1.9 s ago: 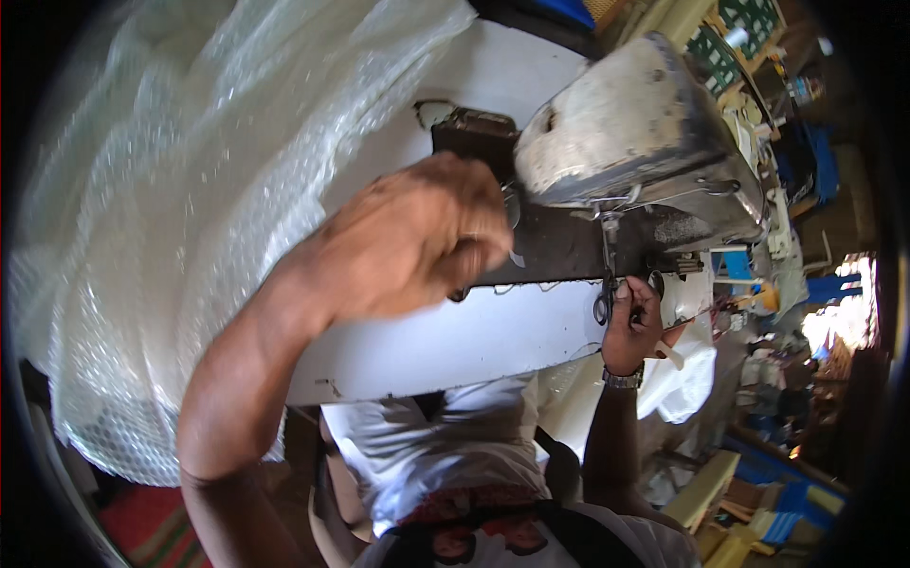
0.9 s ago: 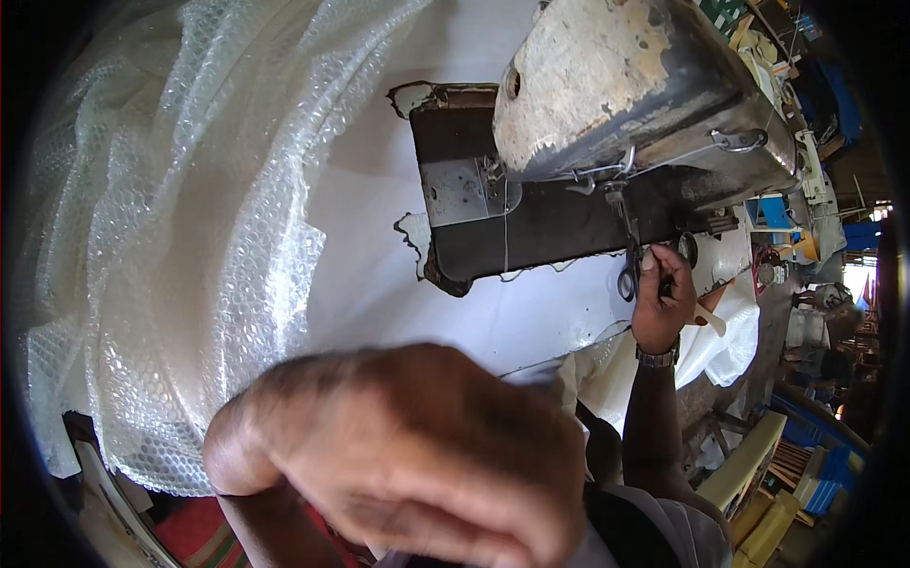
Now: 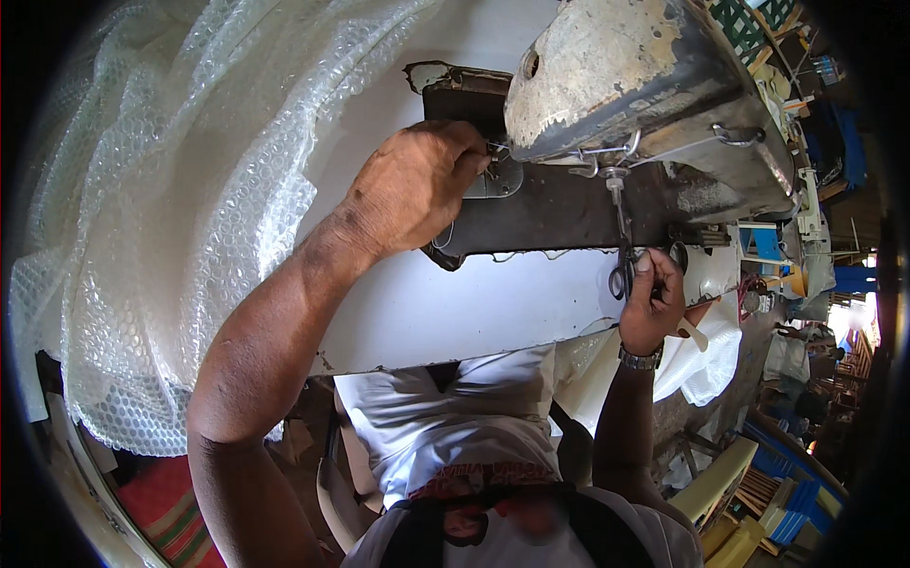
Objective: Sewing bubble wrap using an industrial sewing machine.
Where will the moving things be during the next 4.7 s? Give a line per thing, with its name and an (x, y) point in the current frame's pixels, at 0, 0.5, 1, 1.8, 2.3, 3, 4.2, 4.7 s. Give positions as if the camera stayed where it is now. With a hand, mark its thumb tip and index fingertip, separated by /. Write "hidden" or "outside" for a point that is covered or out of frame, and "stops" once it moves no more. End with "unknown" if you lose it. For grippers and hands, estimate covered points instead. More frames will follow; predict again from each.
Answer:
white sewing thread: (486, 168) (494, 176) (490, 176) (503, 159) (496, 161) (509, 157) stops
left hand: (472, 162)/(471, 154) (478, 169)/(476, 165) (481, 174)/(484, 163) (482, 176)/(488, 169) (467, 171)/(478, 163) (477, 165)/(483, 153) (484, 167)/(488, 160) (472, 163)/(480, 157)
right hand: (643, 262)/(648, 251) (519, 208)/(532, 186) (503, 186)/(508, 176) (562, 238)/(563, 230) (627, 257)/(630, 250) (631, 255)/(633, 252) (626, 253)/(630, 248) (615, 246)/(618, 239)

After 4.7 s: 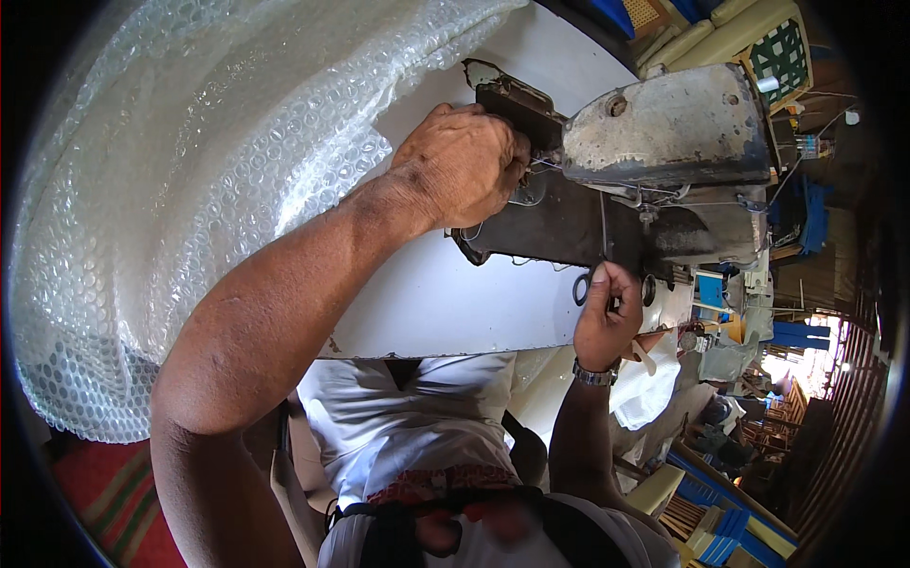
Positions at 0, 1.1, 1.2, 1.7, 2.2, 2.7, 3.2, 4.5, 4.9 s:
white sewing thread: (529, 168) (530, 169) (530, 170) (527, 169) (529, 170) (530, 168) (537, 170) hidden (530, 187)
left hand: (499, 168)/(504, 165) (508, 166)/(505, 165) (500, 168)/(503, 165) (503, 167)/(504, 165) (503, 169)/(504, 166) (505, 172)/(505, 166) (505, 172)/(506, 165) (458, 168)/(489, 142) (468, 152)/(480, 123)
right hand: (603, 270)/(606, 264) (600, 270)/(603, 265) (599, 270)/(603, 265) (597, 272)/(603, 265) (598, 271)/(602, 265) (598, 270)/(603, 263) (542, 191)/(549, 175) (514, 246)/(509, 242) (501, 230)/(504, 224)

